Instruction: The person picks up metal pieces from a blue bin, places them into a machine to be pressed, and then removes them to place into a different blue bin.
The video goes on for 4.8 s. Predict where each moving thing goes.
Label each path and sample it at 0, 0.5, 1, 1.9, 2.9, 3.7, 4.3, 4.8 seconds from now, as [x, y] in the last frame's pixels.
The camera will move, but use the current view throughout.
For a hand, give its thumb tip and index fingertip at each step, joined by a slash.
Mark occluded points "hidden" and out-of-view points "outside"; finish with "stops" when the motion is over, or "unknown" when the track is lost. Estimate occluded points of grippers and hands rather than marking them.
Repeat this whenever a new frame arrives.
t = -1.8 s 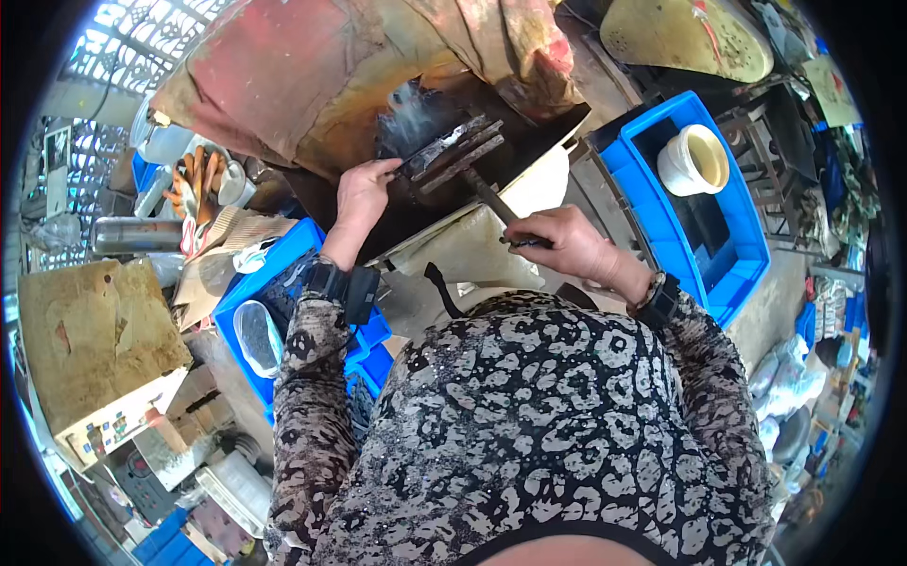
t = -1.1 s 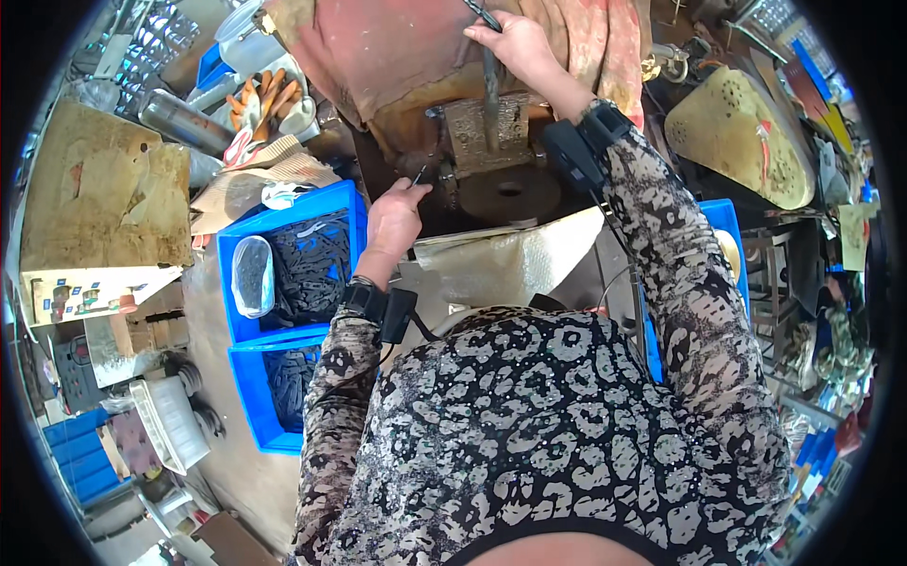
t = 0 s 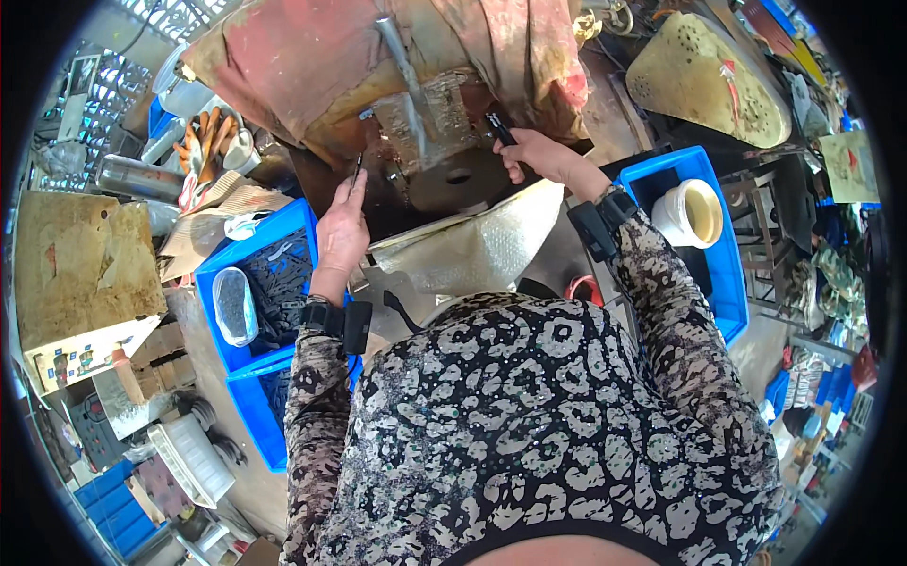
bunch of dark metal strips: [502, 132] [503, 126] [510, 116] [504, 129] [508, 140] [515, 144] [501, 145] [500, 145]
left hand: [355, 215]/[365, 175] [356, 210]/[369, 183] [358, 207]/[370, 180] [375, 202]/[383, 189] [393, 210]/[396, 202] [391, 212]/[395, 205] [380, 210]/[384, 201] [378, 209]/[381, 200]
right hand: [500, 152]/[495, 151] [501, 149]/[496, 148] [503, 136]/[499, 132] [506, 148]/[515, 153] [512, 157]/[524, 153] [515, 154]/[527, 151] [503, 158]/[514, 154] [501, 157]/[512, 152]

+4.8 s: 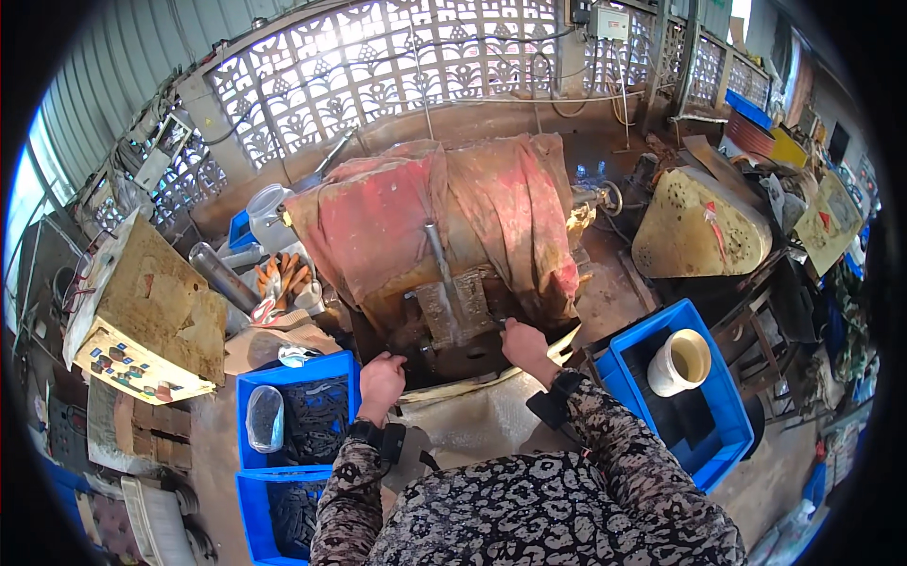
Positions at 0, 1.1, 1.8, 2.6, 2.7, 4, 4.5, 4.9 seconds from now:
bunch of dark metal strips: [502, 325] [499, 323] [500, 320] [504, 302] [503, 296] [423, 215] stops
left hand: [399, 369]/[403, 362] [397, 368]/[401, 361] [394, 365]/[398, 345] [395, 367]/[396, 339] [395, 367]/[397, 340] [403, 374]/[406, 354] [403, 375]/[406, 369] [403, 376]/[406, 373]
right hand: [502, 336]/[511, 332] [500, 334]/[509, 332] [500, 334]/[509, 331] [501, 317]/[514, 317] [499, 307]/[513, 308] [423, 228]/[439, 227] stops

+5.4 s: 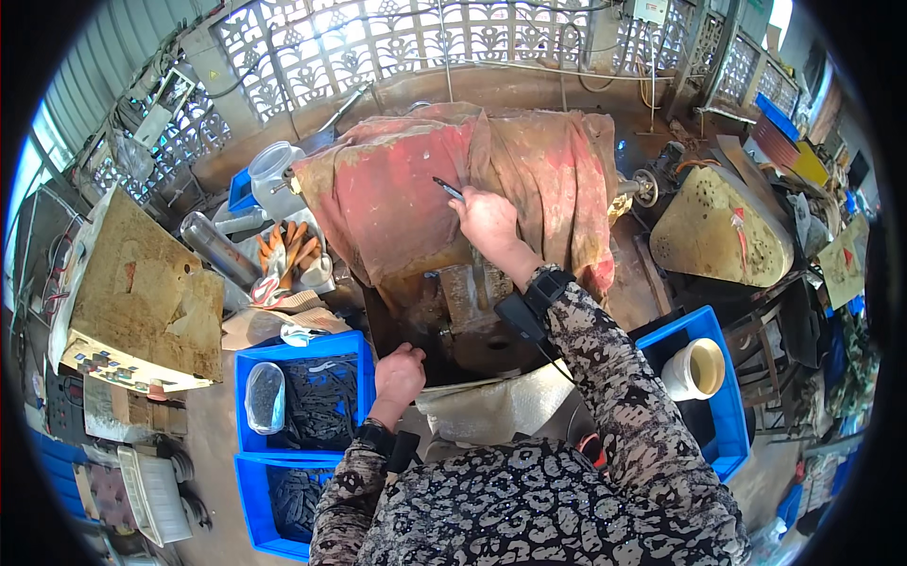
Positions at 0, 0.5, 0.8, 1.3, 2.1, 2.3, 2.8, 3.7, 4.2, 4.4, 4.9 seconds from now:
hinged metal clamp with lever handle: [478, 277] [477, 277] [477, 277] [477, 278] [477, 280] [481, 287] [503, 347] [507, 365] stops
bunch of dark metal strips: [449, 190] [449, 190] [450, 188] [452, 186] [451, 185] [457, 190] [521, 391] [526, 330] [518, 315] [515, 312] [546, 336]
dark metal strip: hidden hidden hidden hidden hidden hidden [436, 295] hidden hidden hidden [458, 305]
left hand: [417, 362]/[420, 359] [417, 363]/[421, 359] [416, 362]/[420, 359] [418, 361]/[421, 359] [418, 360]/[421, 358] [417, 358]/[421, 356] [424, 322]/[434, 312] [449, 336]/[449, 337] [467, 335]/[461, 338] [479, 348]/[474, 343] [438, 325]/[453, 305]
right hand: [452, 204]/[468, 204] [451, 204]/[468, 205] [450, 202]/[467, 201] [453, 202]/[468, 202] [451, 201]/[467, 200] [458, 209]/[472, 208] [518, 398]/[520, 383] [519, 345]/[511, 346] [504, 318]/[499, 316] [497, 317]/[494, 315] [539, 353]/[531, 347]

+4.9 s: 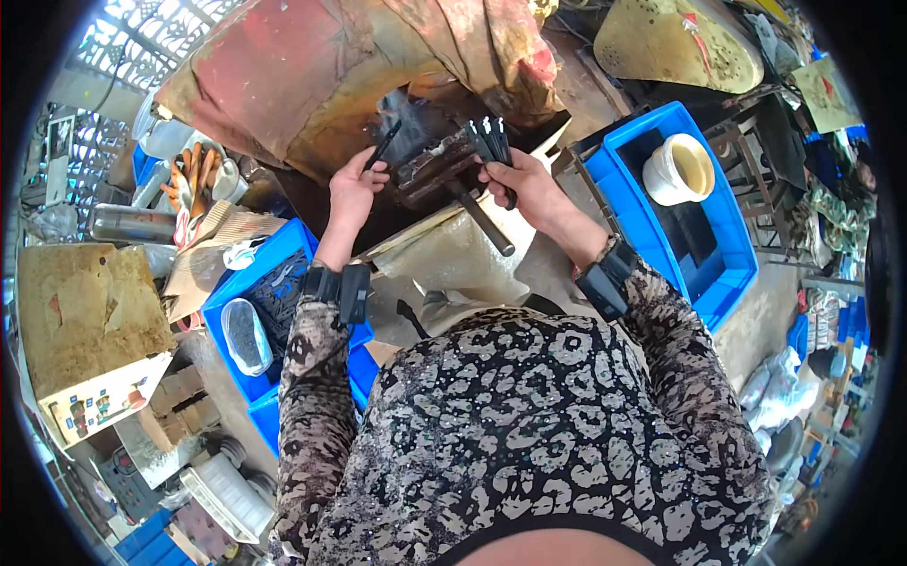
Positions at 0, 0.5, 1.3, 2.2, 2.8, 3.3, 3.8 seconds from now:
hinged metal clamp with lever handle: [455, 185] [453, 184] [445, 169] [396, 108] [388, 106] stops
bunch of dark metal strips: [492, 144] [509, 241] [496, 220] [345, 28] [418, 79] [456, 139] [453, 144]
dark metal strip: [383, 146] [414, 156] [410, 151] hidden hidden hidden hidden
left hand: [370, 175]/[379, 148] [389, 175]/[404, 157] [367, 200]/[372, 173] [377, 219]/[378, 207] [374, 219]/[375, 209] [369, 216]/[369, 208] [364, 215]/[364, 206]
right hand: [489, 165]/[479, 161] [501, 268]/[493, 245] [484, 238]/[474, 214] [339, 50]/[351, 41] [411, 94]/[426, 91] [462, 155]/[468, 153] [457, 159]/[466, 154]

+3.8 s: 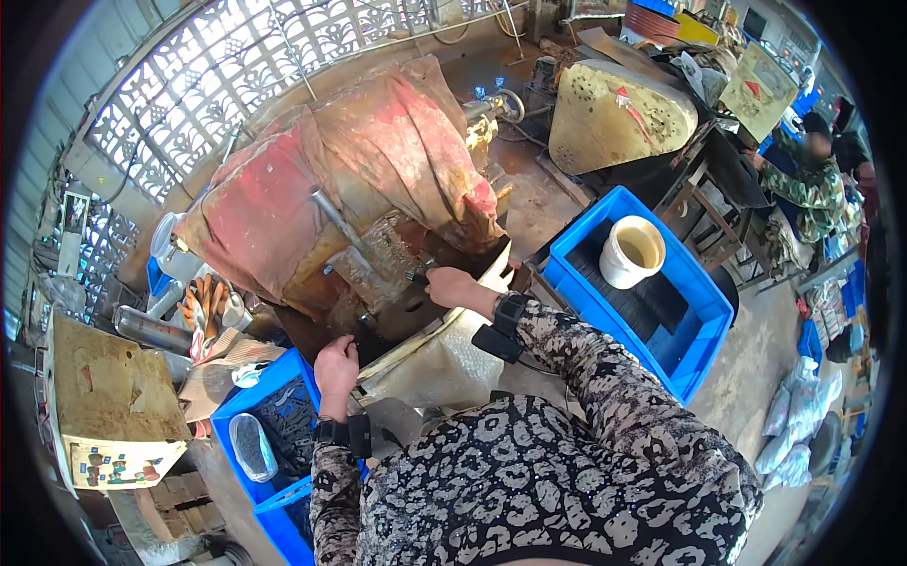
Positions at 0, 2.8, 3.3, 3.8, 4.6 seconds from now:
right hand: [426, 291]/[434, 286] [443, 285]/[444, 282] [445, 285]/[445, 282] [447, 283]/[448, 280] [452, 280]/[452, 277]

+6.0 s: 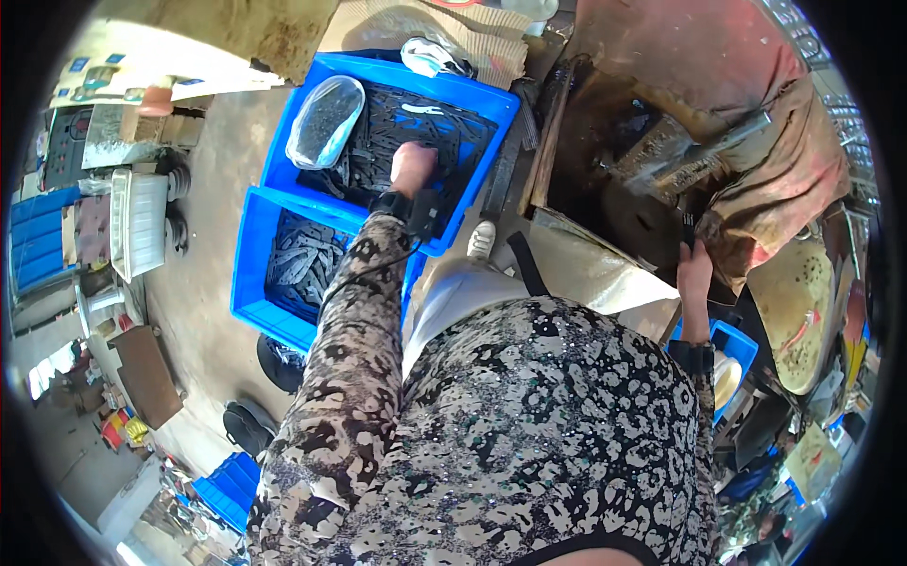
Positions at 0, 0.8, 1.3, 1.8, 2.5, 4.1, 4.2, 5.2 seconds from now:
bunch of dark metal strips: [689, 231] [692, 240] [714, 181] [731, 109] [729, 89] [741, 87] stops
dark metal strip: hidden [414, 138] [488, 99] [583, 152] hidden hidden hidden hidden
left hand: [433, 150]/[428, 156] [427, 151]/[425, 156] [475, 142]/[482, 113] [562, 174]/[575, 175] [567, 189]/[578, 188] [579, 194]/[582, 191] [579, 195]/[582, 192] [589, 197]/[591, 192]
right hand: [684, 243]/[691, 243] [688, 252]/[693, 256] [701, 191]/[700, 200] [714, 110]/[719, 109] [716, 92]/[722, 100] [725, 92]/[732, 93] stops

